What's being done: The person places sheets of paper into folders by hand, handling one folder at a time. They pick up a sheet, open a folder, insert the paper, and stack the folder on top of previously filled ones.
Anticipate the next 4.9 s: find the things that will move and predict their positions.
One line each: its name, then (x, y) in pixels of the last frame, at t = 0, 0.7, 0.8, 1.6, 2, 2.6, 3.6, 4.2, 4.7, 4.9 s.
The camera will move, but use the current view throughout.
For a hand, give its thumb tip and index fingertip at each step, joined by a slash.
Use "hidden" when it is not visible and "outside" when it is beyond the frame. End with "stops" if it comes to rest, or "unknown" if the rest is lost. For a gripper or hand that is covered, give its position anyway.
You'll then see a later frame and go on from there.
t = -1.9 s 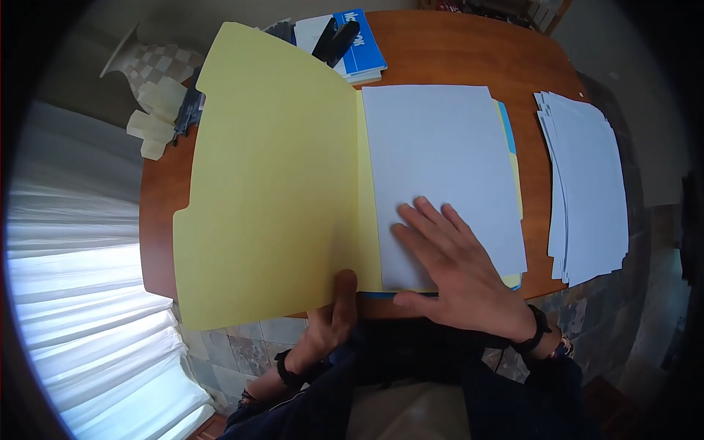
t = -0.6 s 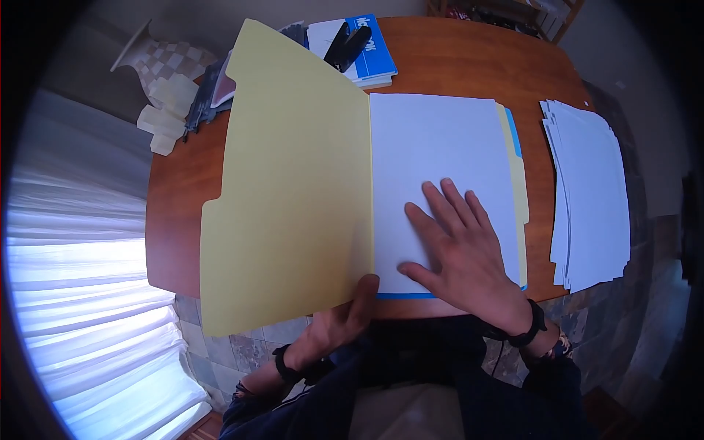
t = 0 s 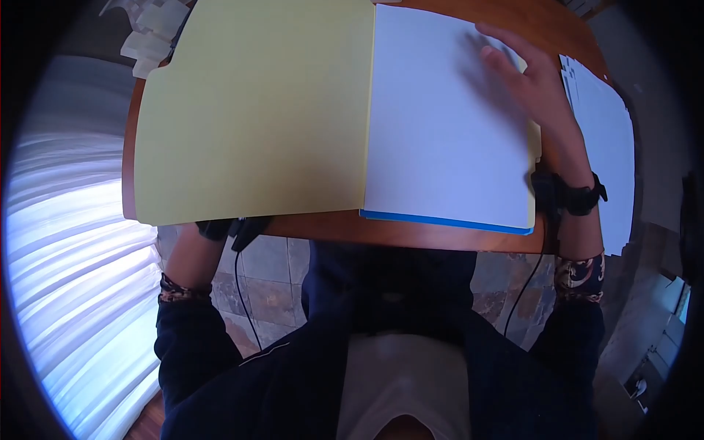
yellow file folder: (341, 115) (356, 91) (358, 90) (415, 91) (473, 102) (465, 115) (466, 103) (453, 76) (241, 116) (230, 125)
white paper sheet: (451, 119) (458, 113) (456, 114) (471, 124) hidden hidden hidden hidden hidden hidden
left hand: (272, 149)/(279, 122) (273, 121)/(281, 90) (273, 123)/(282, 89) (382, 20)/outside (392, 18)/outside (387, 12)/outside (383, 6)/outside outside (184, 85)/(186, 78) (179, 100)/(180, 93)
right hand: (481, 61)/(479, 35) (501, 64)/(511, 35) (497, 69)/(507, 37) (500, 71)/(506, 39) (517, 75)/(521, 57) (523, 58)/(524, 49) (555, 46)/(546, 39) (544, 50)/(530, 43) (538, 48)/(524, 40) (537, 48)/(524, 39)

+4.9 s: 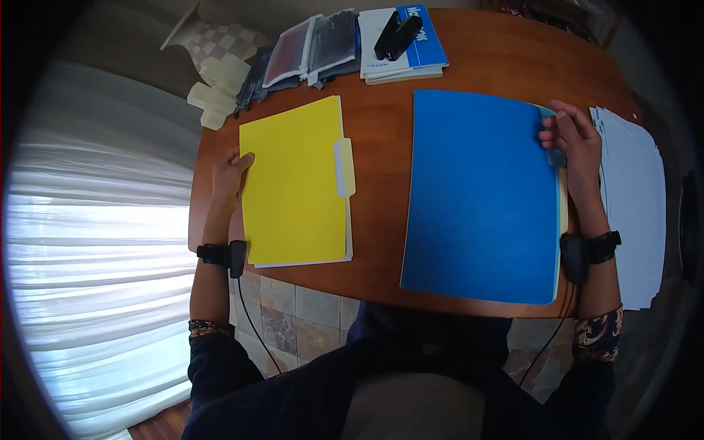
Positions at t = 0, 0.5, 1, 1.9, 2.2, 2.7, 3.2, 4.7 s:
yellow file folder: (295, 183) (293, 183) (296, 159) stops
blue file folder: (484, 196) (484, 196) (484, 196) (484, 196) (484, 196) (484, 196) (484, 196) (421, 200)
white paper sheet: (635, 203) (635, 203) (635, 203) (640, 215) (637, 214) (637, 213) (602, 154) (510, 177)
left hand: (250, 154)/(251, 147) (249, 154)/(241, 142) (483, 135)/(485, 92) (489, 147)/(487, 96) (485, 142)/(488, 97) (483, 132)/(484, 89) (479, 119)/(481, 85) (410, 82)/(418, 82)
right hand: (559, 112)/(549, 104) (563, 112)/(552, 104) (586, 114)/(579, 105) (597, 138)/(615, 131) (608, 138)/(619, 131) (624, 138)/(633, 118) (598, 108)/(597, 93) (536, 133)/(516, 79)

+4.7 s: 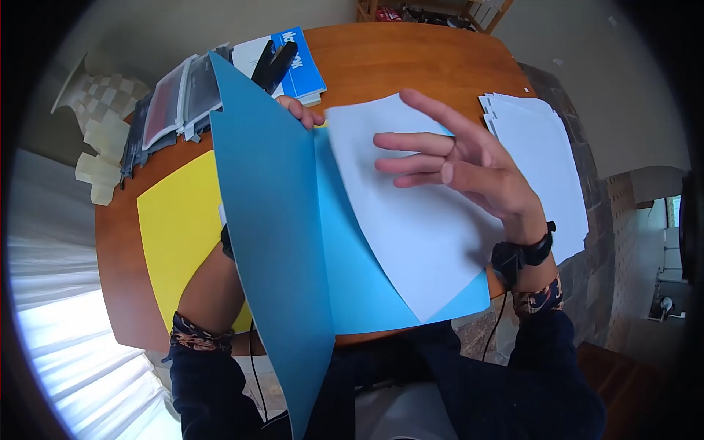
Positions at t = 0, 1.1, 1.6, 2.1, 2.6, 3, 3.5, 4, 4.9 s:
blue file folder: (324, 236) (355, 240) (315, 233) (300, 228) (314, 233) (317, 239) (307, 223) (310, 226) (310, 228)
white paper sheet: (416, 203) (411, 204) (404, 195) (395, 204) (408, 206) (418, 212) (418, 203) (407, 212) (401, 216)
left hand: (290, 122)/(299, 118) (329, 123)/(330, 115) (285, 128)/(297, 121) (267, 126)/(286, 114) (273, 122)/(287, 110) (279, 128)/(289, 116) (267, 117)/(287, 113) (272, 116)/(294, 116) (287, 115)/(305, 114)
right hand: (440, 159)/(410, 97) (400, 191)/(403, 136) (449, 125)/(453, 107) (443, 141)/(443, 134) (448, 131)/(451, 120) (452, 124)/(449, 116) (473, 114)/(480, 128) (459, 120)/(460, 132) (449, 129)/(448, 131)

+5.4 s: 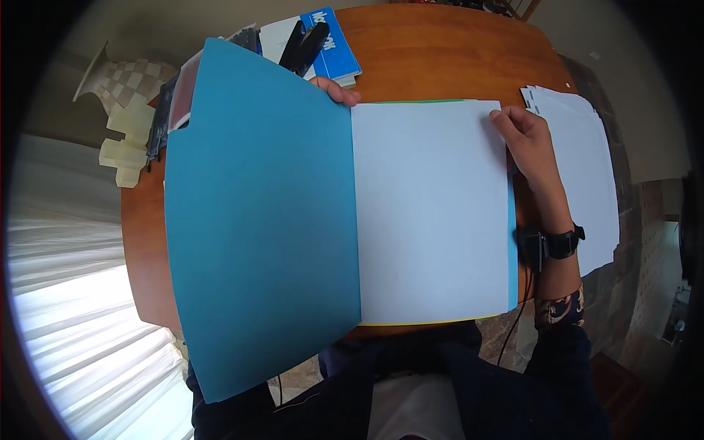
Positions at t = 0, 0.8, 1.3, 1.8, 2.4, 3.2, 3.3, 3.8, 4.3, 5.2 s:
blue file folder: (341, 214) (340, 215) (340, 217) (341, 214) (339, 216) (431, 205) (424, 200) (419, 182) (422, 163) (218, 218)
left hand: (322, 102)/(336, 102) (327, 97)/(347, 100) (332, 98)/(349, 101) (314, 101)/(337, 95) (299, 95)/(328, 88) (337, 101)/(334, 79) (342, 103)/(336, 78) (329, 89)/(316, 68) (370, 88)/(361, 69) (163, 191)/(163, 179)
right hand: (493, 112)/(493, 127) (494, 116)/(495, 131) (493, 115)/(493, 130) (516, 105)/(513, 123) (507, 113)/(505, 123) (506, 114)/(504, 117) (505, 113)/(503, 117) (504, 114)/(496, 107) (506, 109)/(495, 100) (512, 104)/(492, 111)

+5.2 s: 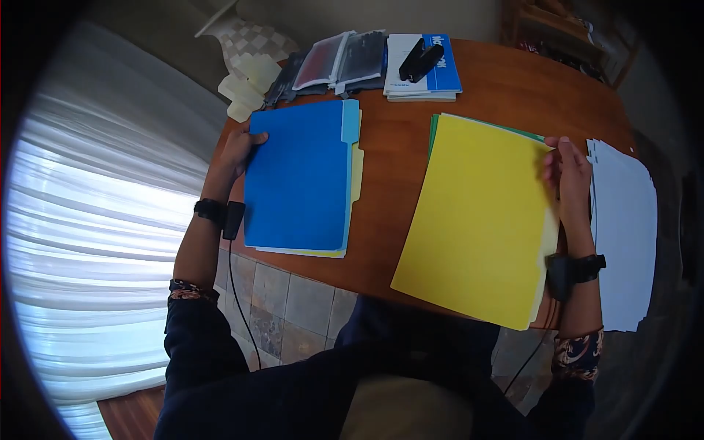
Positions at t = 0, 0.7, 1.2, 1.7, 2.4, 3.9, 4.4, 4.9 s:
blue file folder: (301, 176) (307, 181) (309, 156) stops
yellow file folder: (482, 218) (482, 218) (482, 218) (482, 218) (482, 218) (431, 197) (429, 193) (414, 195)
white paper sheet: (625, 231) (625, 231) (625, 231) (625, 231) (620, 243) (525, 214) (509, 196) (493, 210)
left hand: (268, 131)/(270, 125) (286, 139)/(275, 114) (491, 162)/(492, 119) (489, 151)/(491, 119) (487, 149)/(489, 118) (432, 98)/(433, 100) (430, 96)/(434, 100) (424, 104)/(428, 101)
right hand: (563, 139)/(547, 144) (563, 139)/(547, 144) (570, 145)/(561, 160) (582, 143)/(576, 150) (593, 206)/(611, 196) (508, 147)/(502, 148) (491, 192)/(491, 152) (479, 206)/(487, 163)

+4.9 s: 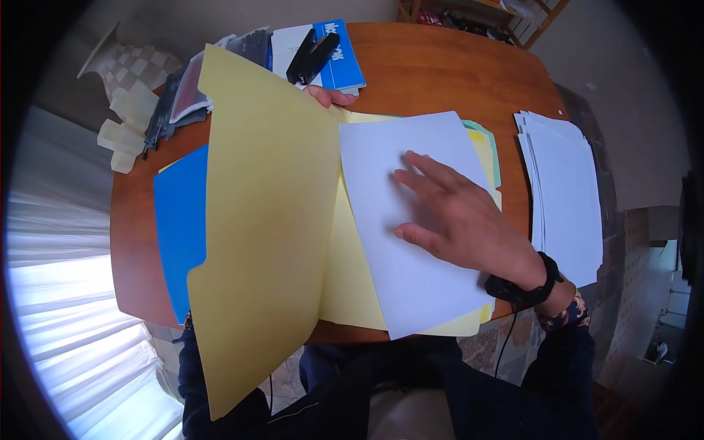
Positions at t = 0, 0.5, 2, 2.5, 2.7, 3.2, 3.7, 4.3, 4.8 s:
yellow file folder: (328, 225) (340, 222) stops
white paper sheet: (420, 220) (431, 198) (432, 202) (436, 206) (439, 212) (430, 232) (428, 228) stops
left hand: (319, 118)/(323, 112) (320, 112)/(319, 107) (322, 104)/(325, 108) (312, 116)/(318, 108) (314, 115)/(324, 107) (314, 117)/(327, 111) (312, 120)/(324, 109) (314, 127)/(324, 110) (320, 123)/(330, 112)
right hand: (407, 229)/(407, 174) (415, 210)/(408, 161) (446, 162)/(453, 116) (484, 116)/(488, 106) (475, 122)/(481, 113) (468, 144)/(479, 133) (470, 140)/(481, 129) (479, 128)/(490, 135) (465, 146)/(479, 127)

